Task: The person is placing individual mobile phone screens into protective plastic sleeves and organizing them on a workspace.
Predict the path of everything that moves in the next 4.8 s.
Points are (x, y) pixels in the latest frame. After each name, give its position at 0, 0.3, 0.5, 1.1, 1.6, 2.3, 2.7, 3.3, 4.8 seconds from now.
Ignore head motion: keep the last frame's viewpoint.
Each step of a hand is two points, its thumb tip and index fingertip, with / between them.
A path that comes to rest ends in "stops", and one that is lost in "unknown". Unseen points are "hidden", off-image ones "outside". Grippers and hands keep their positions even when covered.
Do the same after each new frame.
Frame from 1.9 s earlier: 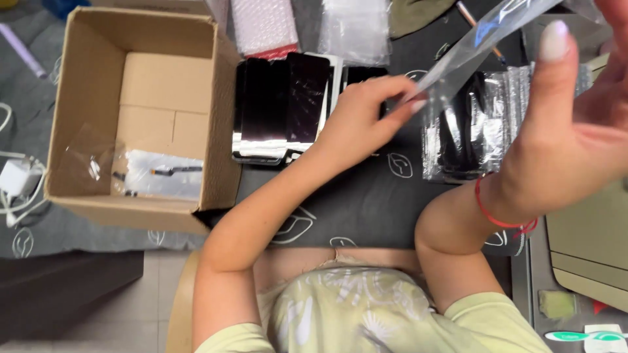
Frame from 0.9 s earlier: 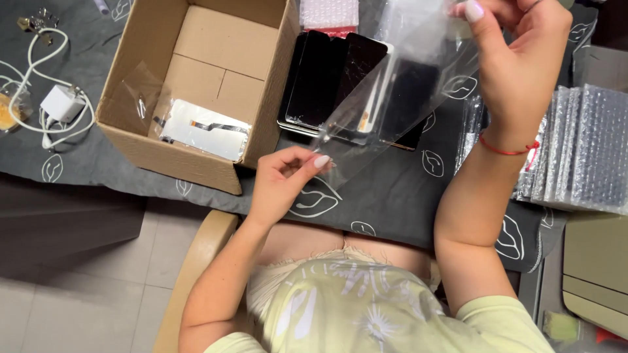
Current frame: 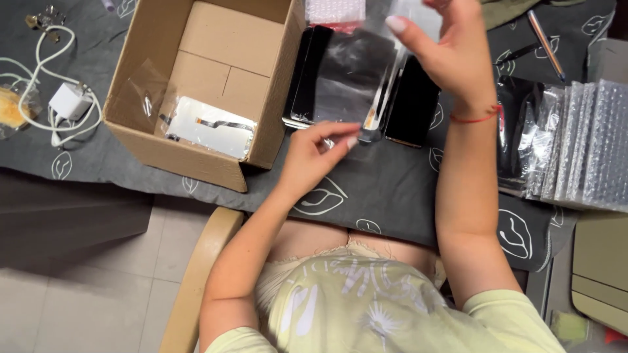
clear plastic sleeve: (353, 74) (338, 56) (345, 53) (354, 66) (359, 64) (356, 65) (358, 66) stops
black phone screen with silver back: (411, 106) (411, 106) (411, 106) (411, 97) (419, 101) (447, 151) (419, 197) (421, 191) (435, 175)
left hand: (353, 140)/(360, 127) (363, 100)/(374, 84) (367, 88)/(369, 63) (386, 108)/(385, 91) (388, 104)/(387, 93) (387, 101)/(385, 93) (390, 105)/(389, 95) (391, 107)/(390, 94) (390, 109)/(392, 102)
right hand: (398, 9)/outside (524, 1)/(539, 6) (442, 78)/(455, 63) (402, 128)/(441, 106) (406, 131)/(440, 111) (468, 180)/(470, 167) (430, 196)/(430, 177) (464, 177)/(453, 172) (459, 192)/(473, 176)

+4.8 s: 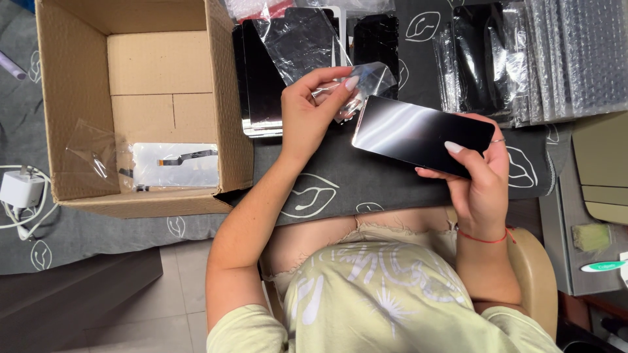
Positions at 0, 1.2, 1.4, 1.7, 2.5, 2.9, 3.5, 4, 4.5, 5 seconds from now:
clear plastic sleeve: (306, 49) (306, 49) (304, 49) (306, 52) (312, 50) (323, 56) (391, 91) (401, 131) (418, 165) (405, 170)
black phone screen with silver back: (422, 136) (423, 140) (432, 135) (429, 129) (440, 118) (423, 120) (397, 115) (402, 134) (418, 169) (404, 182)
left hand: (352, 83)/(352, 74) (355, 86)/(355, 74) (355, 87)/(354, 75) (362, 96)/(363, 78) (363, 94)/(365, 69) (383, 111)/(381, 75) (404, 145)/(417, 130) (407, 170)/(422, 163) (389, 163)/(405, 146) (378, 147)/(379, 141)
right hand: (452, 145)/(461, 123) (454, 149)/(463, 125) (460, 145)/(471, 121) (457, 143)/(469, 120) (466, 139)/(485, 116) (462, 140)/(468, 110) (420, 162)/(452, 114) (395, 202)/(426, 163) (445, 163)/(446, 161) (441, 144)/(449, 146)

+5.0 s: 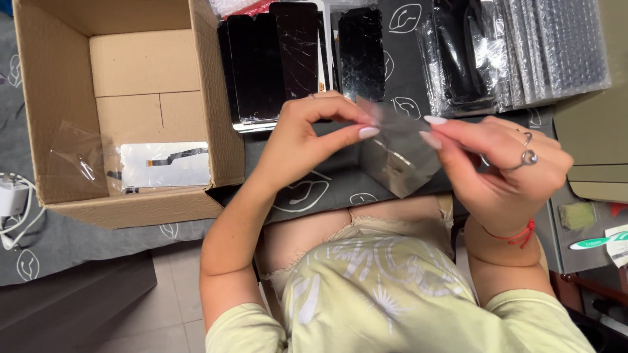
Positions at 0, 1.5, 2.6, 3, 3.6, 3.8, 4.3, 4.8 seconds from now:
clear plastic sleeve: (399, 152) (376, 156) (370, 157) (367, 159) (361, 166) (360, 174) (373, 182) (440, 102)
black phone screen with silver back: (399, 164) (363, 159) (368, 157) (366, 159) (359, 166) (359, 174) (373, 183) (441, 100)
left hand: (372, 132)/(373, 126) (402, 115)/(406, 111) (390, 110)/(390, 105) (377, 141)/(375, 116) (366, 147)/(362, 134) (364, 155)/(362, 141) (395, 129)/(386, 124) (422, 113)/(420, 100)
right hand: (433, 124)/(442, 126) (423, 161)/(428, 150) (420, 163)/(412, 165) (412, 166)/(408, 168) (374, 193)/(378, 167) (370, 195)/(375, 174) (400, 191)/(395, 182) (454, 121)/(453, 120)

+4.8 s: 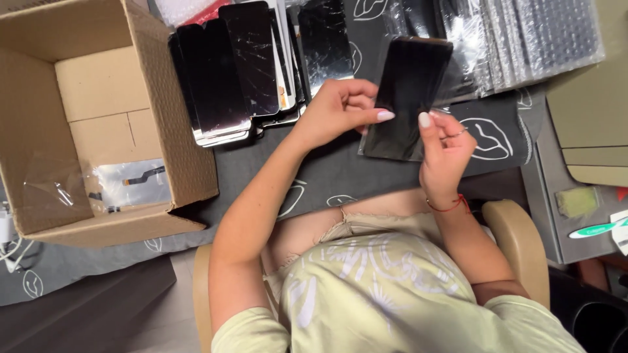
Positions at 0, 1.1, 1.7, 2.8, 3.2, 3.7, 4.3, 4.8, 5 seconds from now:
clear plastic sleeve: (407, 98) (429, 26) (445, 38) (438, 32) stops
black phone screen with silver back: (408, 96) (430, 24) (444, 36) (437, 30) stops
left hand: (385, 114)/(384, 98) (435, 21)/outside (466, 26)/outside (480, 47)/outside (478, 47)/outside (475, 47)/(478, 0) (474, 49)/outside (388, 95)/(391, 79) (365, 130)/(359, 129)
right hand: (425, 116)/(425, 115) (456, 113)/(436, 130) (452, 113)/(434, 131) (450, 114)/(433, 131) (449, 114)/(432, 131) (448, 114)/(432, 132) (448, 113)/(431, 131) (434, 109)/(418, 111) (398, 92)/(393, 84)

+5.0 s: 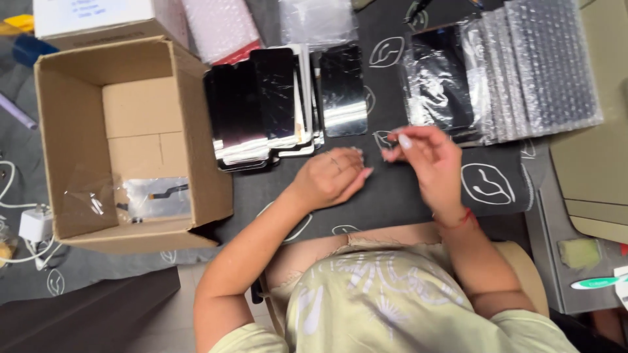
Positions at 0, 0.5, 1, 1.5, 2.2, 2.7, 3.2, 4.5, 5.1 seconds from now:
clear plastic sleeve: (317, 20) (317, 20) (312, 14) (309, 16) (310, 18) (309, 18) (305, 26) (292, 54) (251, 78)
left hand: (370, 173)/(365, 170) (361, 174)/(333, 185) (357, 169)/(332, 179) (359, 166)/(332, 177) (359, 167)/(333, 178) (359, 167)/(333, 176) (339, 157)/(322, 168) (286, 107)/(276, 90) (266, 103)/(235, 76)
right hand: (403, 139)/(399, 131) (322, 56)/(317, 28) (319, 29)/(321, 28) (306, 26)/(309, 34) (323, 25)/(321, 12) (307, 33)/(322, 11) outside/(351, 22) outside (304, 52)/(305, 47)

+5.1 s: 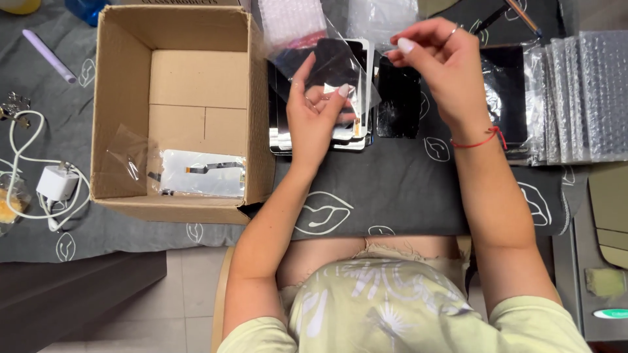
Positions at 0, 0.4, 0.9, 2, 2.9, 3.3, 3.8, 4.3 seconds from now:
clear plastic sleeve: (319, 64) (322, 72) (329, 70) (339, 77) (342, 78) (340, 79) (342, 80) (346, 81)
cracked phone screen with long flex cable: (398, 98) (398, 92) (400, 128) (402, 200) (384, 253) (409, 240) (488, 243) (506, 249)
left hand: (343, 89)/(311, 57) (347, 87)/(327, 60) (353, 90)/(333, 63) (363, 95)/(347, 68) (363, 97)/(349, 69) (361, 96)/(347, 70) (363, 97)/(350, 71) (365, 97)/(351, 75)
right hand: (401, 42)/(400, 38) (390, 143)/(401, 103) (392, 178)/(401, 148) (418, 232)/(436, 247) (413, 260)/(415, 239) (430, 236)/(423, 226) (490, 219)/(466, 236) (493, 223)/(482, 240)

